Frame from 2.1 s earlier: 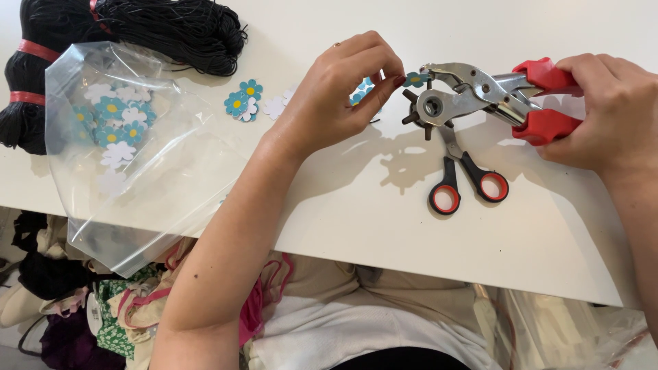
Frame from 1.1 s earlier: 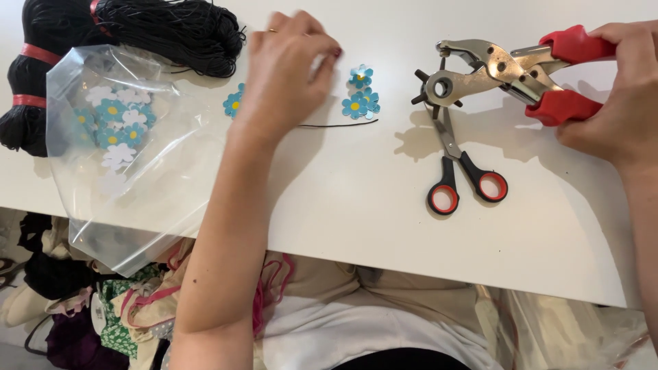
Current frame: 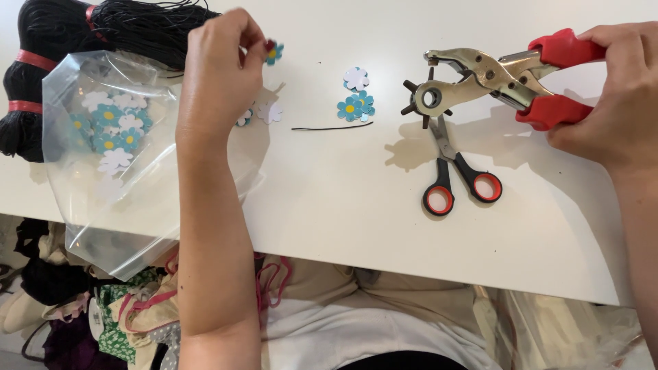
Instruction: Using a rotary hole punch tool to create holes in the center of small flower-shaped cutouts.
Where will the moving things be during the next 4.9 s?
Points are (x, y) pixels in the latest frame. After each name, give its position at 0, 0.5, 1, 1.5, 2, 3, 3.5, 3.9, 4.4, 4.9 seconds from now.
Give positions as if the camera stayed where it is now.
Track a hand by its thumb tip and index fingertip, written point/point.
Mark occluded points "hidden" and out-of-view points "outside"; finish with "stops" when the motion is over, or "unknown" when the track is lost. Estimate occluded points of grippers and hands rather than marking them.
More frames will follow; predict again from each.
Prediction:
rotary hole punch with red handles: (489, 80) (474, 94) (472, 95) (473, 94) (473, 95) (474, 98) (475, 98) (475, 101) (483, 90) (496, 77)
blue flower cutout with white back: (272, 51) (371, 59) (401, 77) (402, 77) (404, 77) (407, 79) (408, 80) (409, 82) (416, 67) (433, 51)
left hand: (262, 44)/(260, 53) (361, 58)/(372, 41) (393, 82)/(389, 75) (388, 80)/(389, 77) (392, 82)/(388, 83) (398, 85)/(392, 84) (396, 86)/(392, 83) (396, 86)/(394, 83) (278, 12)/(292, 21) (258, 122)/(242, 92)
right hand: (526, 108)/(581, 43) (516, 118)/(560, 58) (519, 125)/(550, 62) (523, 126)/(553, 62) (521, 127)/(550, 63) (525, 129)/(550, 68) (528, 127)/(548, 69) (520, 129)/(540, 79) (528, 119)/(553, 75) (542, 116)/(568, 69)

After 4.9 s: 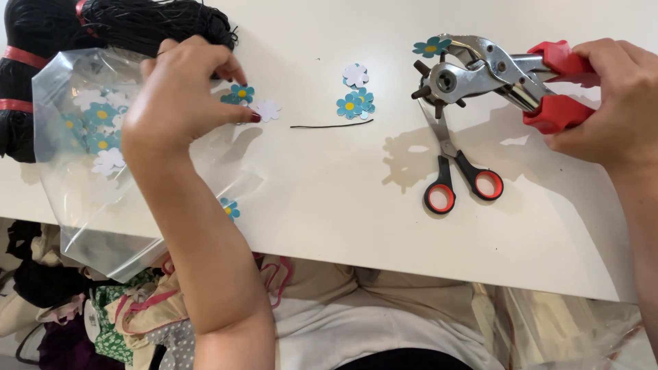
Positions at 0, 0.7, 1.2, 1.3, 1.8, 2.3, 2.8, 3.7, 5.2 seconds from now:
rotary hole punch with red handles: (496, 74) (492, 77) (491, 77) (491, 76) (481, 88) (472, 101) (471, 97) (480, 83) (475, 89)
blue flower cutout with white back: (432, 47) (428, 51) (426, 52) (425, 52) (414, 68) (405, 83) (383, 73) (359, 102) (359, 102)
blue flower cutout with white back: (268, 110) (269, 108) (262, 101) (267, 83) (305, 33) (354, 46) (341, 29) (340, 44) (357, 55)
left hand: (256, 120)/(239, 90) (269, 128)/(259, 98) (262, 107)/(260, 98) (262, 88)/(266, 85) (314, 47)/(339, 26) (398, 97)/(390, 91) (375, 68)/(368, 76) (331, 35)/(365, 27) (358, 61)/(375, 48)
right hand: (541, 112)/(567, 65) (542, 117)/(565, 65) (540, 115)/(564, 65) (538, 114)/(564, 64) (526, 120)/(553, 66) (502, 130)/(540, 83) (513, 114)/(553, 57) (524, 108)/(565, 47) (523, 112)/(566, 46)

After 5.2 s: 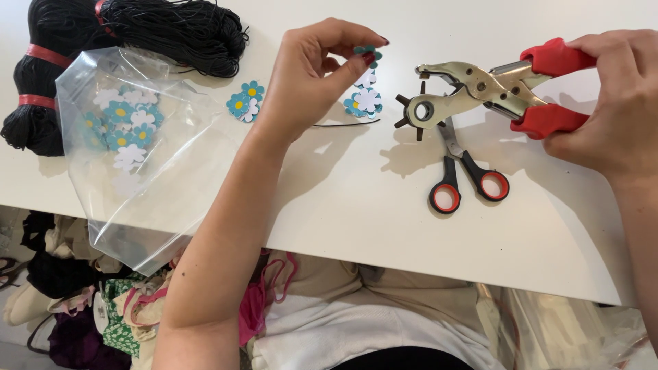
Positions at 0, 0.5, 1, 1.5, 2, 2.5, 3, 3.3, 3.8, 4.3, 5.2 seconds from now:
rotary hole punch with red handles: (483, 90) (474, 99) (475, 98) (475, 99) (475, 100) (476, 99) (477, 100) (477, 100) (477, 100) (478, 101) (496, 85)
blue flower cutout with white back: (367, 52) (399, 76) (402, 85) (402, 86) (404, 89) (407, 87) (408, 88) (409, 87) (408, 88) (409, 89) (424, 67)
left hand: (367, 60)/(385, 47) (396, 81)/(401, 75) (403, 91)/(403, 83) (404, 92)/(398, 88) (404, 93)/(397, 92) (406, 93)/(404, 88) (407, 93)/(403, 89) (406, 93)/(404, 88) (406, 93)/(403, 89) (406, 93)/(404, 90) (254, 84)/(235, 71)
right hand: (531, 113)/(575, 48) (527, 115)/(558, 57) (534, 116)/(559, 57) (534, 119)/(557, 60) (515, 120)/(557, 66) (512, 118)/(558, 64) (511, 119)/(558, 64) (522, 119)/(559, 63) (525, 119)/(561, 62) (525, 119)/(561, 69) (538, 115)/(572, 67)

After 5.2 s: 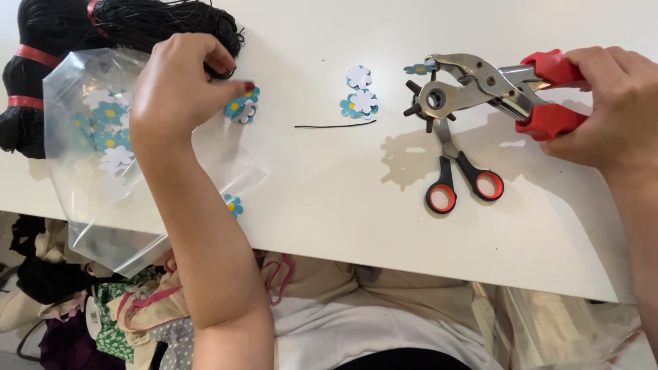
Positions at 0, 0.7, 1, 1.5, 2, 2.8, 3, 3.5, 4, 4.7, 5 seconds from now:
rotary hole punch with red handles: (489, 86) (485, 90) (481, 94) (486, 90) (482, 93) (475, 94) (484, 82) (501, 40) (474, 83) (465, 93) (464, 93)
blue flower cutout with white back: (419, 69) (415, 74) (411, 80) (416, 74) (412, 78) (396, 82) (378, 84) (368, 84) stops
blue flower cutout with white back: (250, 94) (252, 89) (247, 71) (318, 44) (361, 68) (365, 71) (348, 70) (330, 53) (363, 47) (377, 50) (378, 59)
left hand: (250, 86)/(231, 73) (254, 82)/(241, 84) (248, 61)/(234, 63) (314, 32)/(323, 23) (368, 74)/(397, 68) (380, 73)/(377, 81) (363, 72)/(362, 81) (331, 68)/(354, 39) (371, 68)/(368, 61) (375, 74)/(382, 64) (374, 73)/(393, 55)
right hand: (531, 116)/(564, 69) (519, 113)/(561, 68) (521, 116)/(559, 66) (523, 118)/(554, 73) (519, 117)/(553, 73) (517, 113)/(564, 38) (527, 112)/(577, 38) (548, 89)/(602, 9) (519, 108)/(567, 46) (525, 117)/(543, 60) (513, 122)/(542, 59)

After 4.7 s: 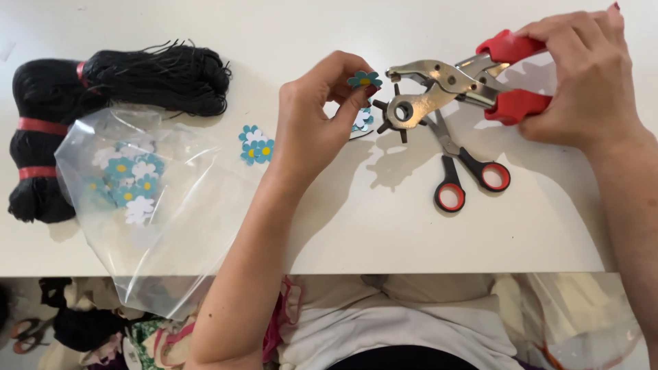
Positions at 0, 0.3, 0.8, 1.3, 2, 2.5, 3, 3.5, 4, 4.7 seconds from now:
blue flower cutout with white back: (364, 80) (371, 82) (377, 85) (379, 88) (381, 88) (381, 89) (383, 86) (387, 72) stops
left hand: (364, 90)/(369, 81) (363, 89)/(379, 70) (366, 89)/(380, 72) (366, 91)/(386, 73) (366, 91)/(386, 72) (363, 92)/(386, 74) (364, 91)/(387, 75) (314, 66)/(338, 33) (290, 61)/(308, 42) (316, 65)/(336, 43)
right hand: (518, 99)/(528, 42) (507, 106)/(526, 41) (505, 105)/(522, 43) (511, 109)/(519, 46) (506, 111)/(517, 50) (507, 111)/(514, 54) (508, 112)/(517, 58) (497, 109)/(524, 55) (506, 106)/(530, 57) (505, 102)/(531, 56)

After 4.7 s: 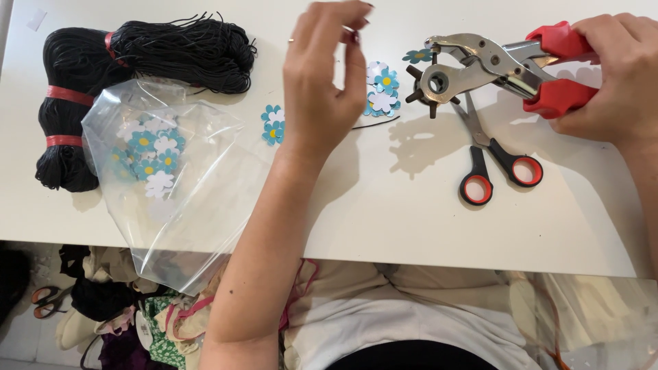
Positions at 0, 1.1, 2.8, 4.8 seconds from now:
rotary hole punch with red handles: (495, 67) (492, 70) (574, 9) (562, 9)
blue flower cutout with white back: (418, 57) (417, 61) (384, 72) (380, 83)
blue flower cutout with white back: (286, 132) (286, 132) hidden (278, 121)
left hand: (347, 42)/(370, 18) (389, 62)/(396, 71) (362, 80)/(358, 84) (241, 115)/(267, 115)
right hand: (538, 96)/(571, 47) (534, 94)/(566, 49) (621, 47)/(601, 47) (584, 55)/outside

